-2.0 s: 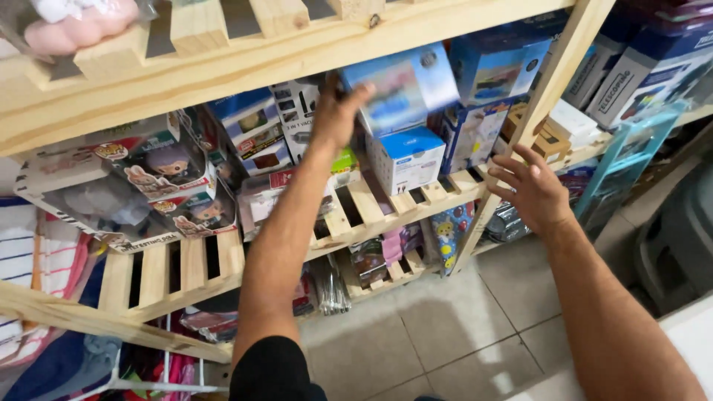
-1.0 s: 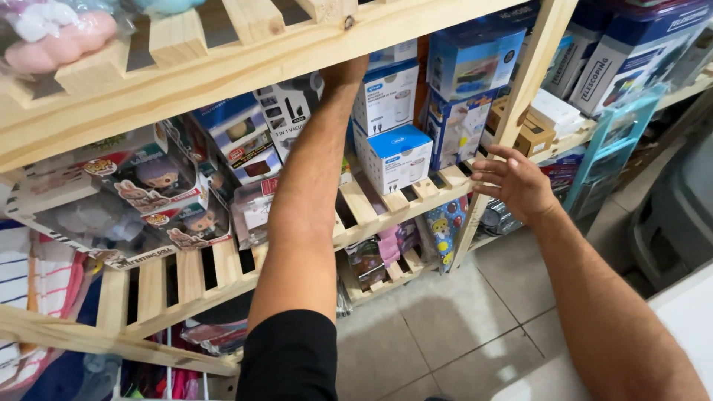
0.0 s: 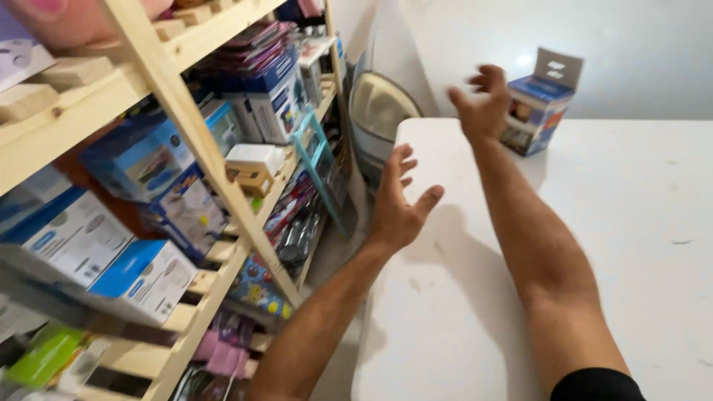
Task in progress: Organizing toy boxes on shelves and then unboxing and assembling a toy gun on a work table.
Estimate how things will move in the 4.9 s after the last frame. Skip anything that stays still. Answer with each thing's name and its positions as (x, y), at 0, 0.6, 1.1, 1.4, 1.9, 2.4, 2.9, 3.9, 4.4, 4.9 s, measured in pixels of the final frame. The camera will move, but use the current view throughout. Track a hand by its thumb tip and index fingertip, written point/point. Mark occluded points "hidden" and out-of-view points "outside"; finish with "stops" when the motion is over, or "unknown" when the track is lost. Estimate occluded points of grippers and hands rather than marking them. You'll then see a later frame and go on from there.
small blue window box with hang tab: (535, 114) (520, 110) (429, 113) (329, 177) (232, 246) (112, 221) (119, 222) (102, 217) stops
toy gun window box: hidden hidden outside outside outside outside outside outside outside (90, 297)
left hand: (441, 189)/(406, 146) (457, 185)/(428, 146) (402, 166)/(360, 134) (343, 204)/(293, 160) (253, 280)/(212, 265) (143, 250)/(83, 241) (142, 244)/(65, 246) outside outside outside
right hand: (450, 88)/(481, 64) (511, 107)/(566, 86) (424, 117)/(450, 70) (335, 186)/(330, 125) (259, 248)/(243, 190) (266, 263)/(252, 211) (270, 273)/(252, 228) (262, 279)/(236, 244) (223, 270)/(214, 240) (411, 277)/(388, 230)

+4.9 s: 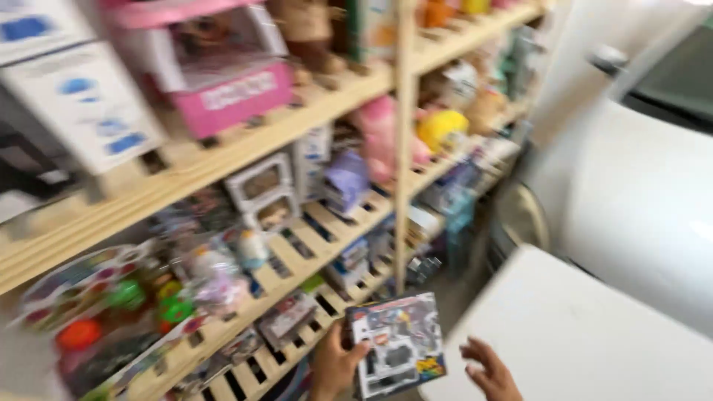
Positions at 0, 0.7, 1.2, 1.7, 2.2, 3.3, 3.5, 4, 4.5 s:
toy gun window box: (397, 344) outside outside outside outside outside outside outside outside
left hand: (367, 344)/(357, 323) outside outside outside outside outside outside outside outside
right hand: (468, 367)/(471, 339) outside outside outside outside outside outside outside outside

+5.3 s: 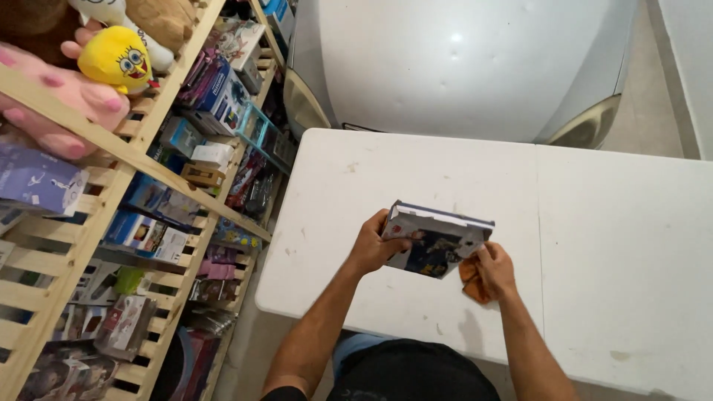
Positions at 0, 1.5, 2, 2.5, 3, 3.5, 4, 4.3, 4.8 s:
toy gun window box: (437, 241) (444, 221) (444, 219) (468, 217) (472, 266) (491, 275) stops
orange cloth: (476, 281) (462, 238) stops
white plastic tray: hidden (429, 229) (429, 227) (382, 211) (394, 260) (391, 270) stops
colorful graffiti toy gun: hidden (463, 200) (463, 196) (393, 185) (402, 248) (401, 261) stops
black toy scope attachment: hidden (411, 224) (412, 221) (368, 214) (370, 259) (372, 268) stops
left hand: (411, 245)/(400, 228) (399, 235)/(398, 242) (400, 231)/(400, 228) (350, 218)/(352, 220) (361, 263)/(361, 265) (375, 276)/(366, 270) (373, 288)/(367, 270) (374, 288)/(372, 274) (416, 283)/(401, 272)
right hand: (479, 243)/(480, 243) (481, 240)/(507, 209) (480, 239)/(505, 208) (506, 234)/(524, 212) (501, 278)/(512, 269) (507, 281)/(530, 268) (404, 286)/(410, 273) (411, 287)/(412, 275) (408, 298)/(412, 276)

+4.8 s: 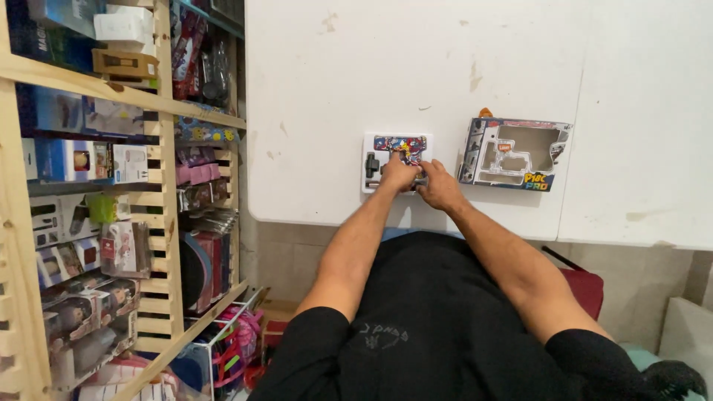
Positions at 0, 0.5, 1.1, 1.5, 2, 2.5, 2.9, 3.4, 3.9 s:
white plastic tray: (396, 163) (396, 169) (373, 158) (382, 163) (393, 142) (393, 142) (393, 141) (407, 157) (407, 157)
colorful graffiti toy gun: (404, 146) (404, 155) (409, 148) (441, 148) (461, 136) (468, 156) (476, 159) (469, 141) (505, 153)
black toy scope attachment: (371, 165) (369, 171) (356, 155) (357, 156) (366, 140) (366, 138) (367, 135) (430, 168) (465, 190)
left hand: (426, 172)/(407, 159) (410, 169)/(399, 164) (417, 168)/(409, 154) (386, 190)/(382, 189) (403, 195)/(400, 185) (367, 152)/(357, 146) (358, 147)/(358, 150) (416, 175)/(416, 165) (461, 205)/(450, 177)
right hand: (418, 189)/(420, 163) (427, 176)/(425, 157) (407, 175)/(416, 168) (436, 172)/(432, 168) (454, 158)/(451, 150) (461, 181)/(460, 180) (466, 185)/(466, 183) (432, 174)/(441, 153) (466, 192)/(463, 165)

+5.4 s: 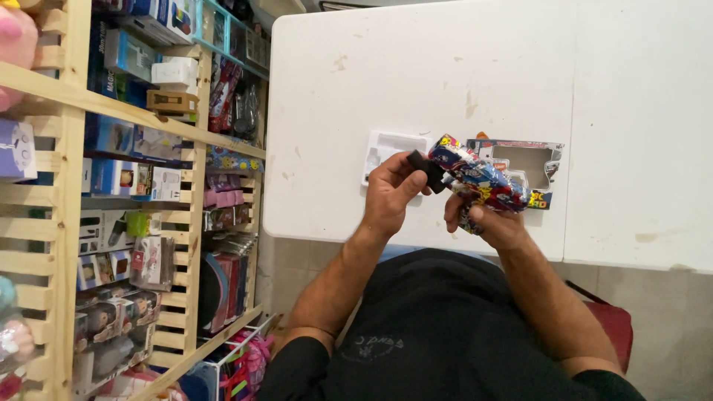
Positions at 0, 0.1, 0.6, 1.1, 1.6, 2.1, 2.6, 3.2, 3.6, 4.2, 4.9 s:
colorful graffiti toy gun: (481, 177) (480, 179) (481, 172) (487, 171) (483, 168) (485, 171) (484, 167) (493, 161) (498, 162) (524, 160) (535, 158)
black toy scope attachment: (427, 169) (424, 167) (426, 161) (425, 150) (423, 150) (421, 143) (426, 151) (451, 154) (447, 153) (442, 164) (475, 183)
left hand: (424, 174)/(426, 161) (418, 169)/(420, 156) (425, 169)/(424, 144) (425, 156)/(427, 132) (422, 154)/(426, 130) (419, 149)/(420, 126) (428, 156)/(429, 131) (451, 166)/(446, 128) (445, 159)/(444, 124) (453, 176)/(448, 143) (470, 194)/(469, 174)
right hand: (472, 212)/(452, 184) (474, 212)/(454, 187) (475, 208)/(450, 197) (471, 206)/(453, 195) (470, 202)/(455, 189) (473, 204)/(457, 185) (469, 200)/(452, 183) (499, 185)/(471, 209) (503, 192)/(470, 211) (500, 194)/(476, 185) (465, 193)/(479, 166)

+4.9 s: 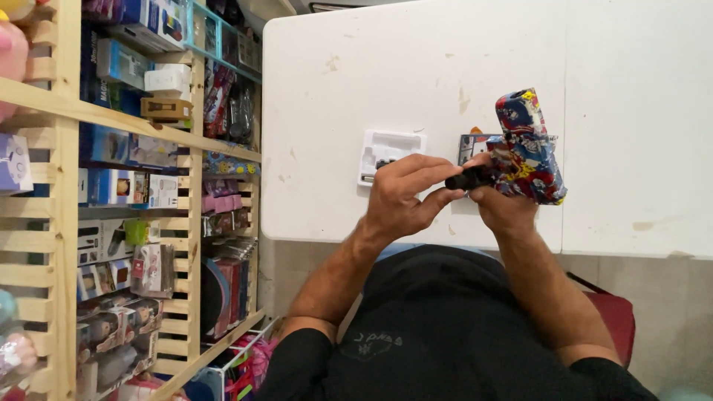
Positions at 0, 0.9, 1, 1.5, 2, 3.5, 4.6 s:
colorful graffiti toy gun: (528, 153) (550, 184) (550, 187) (543, 169) (515, 171) (442, 190) (439, 178)
black toy scope attachment: (469, 179) (465, 195) (463, 194) (465, 196) (446, 198) (374, 181) (381, 150)
left hand: (463, 191)/(461, 170) (454, 204)/(453, 182) (453, 203)/(452, 184) (455, 207)/(446, 191) (456, 210)/(437, 176) (369, 189)/(369, 155) (373, 155)/(371, 125)
right hand: (460, 190)/(473, 163) (468, 218)/(484, 178) (465, 218)/(483, 179) (474, 215)/(484, 183) (454, 212)/(465, 185) (400, 215)/(406, 208) (419, 210)/(407, 191)

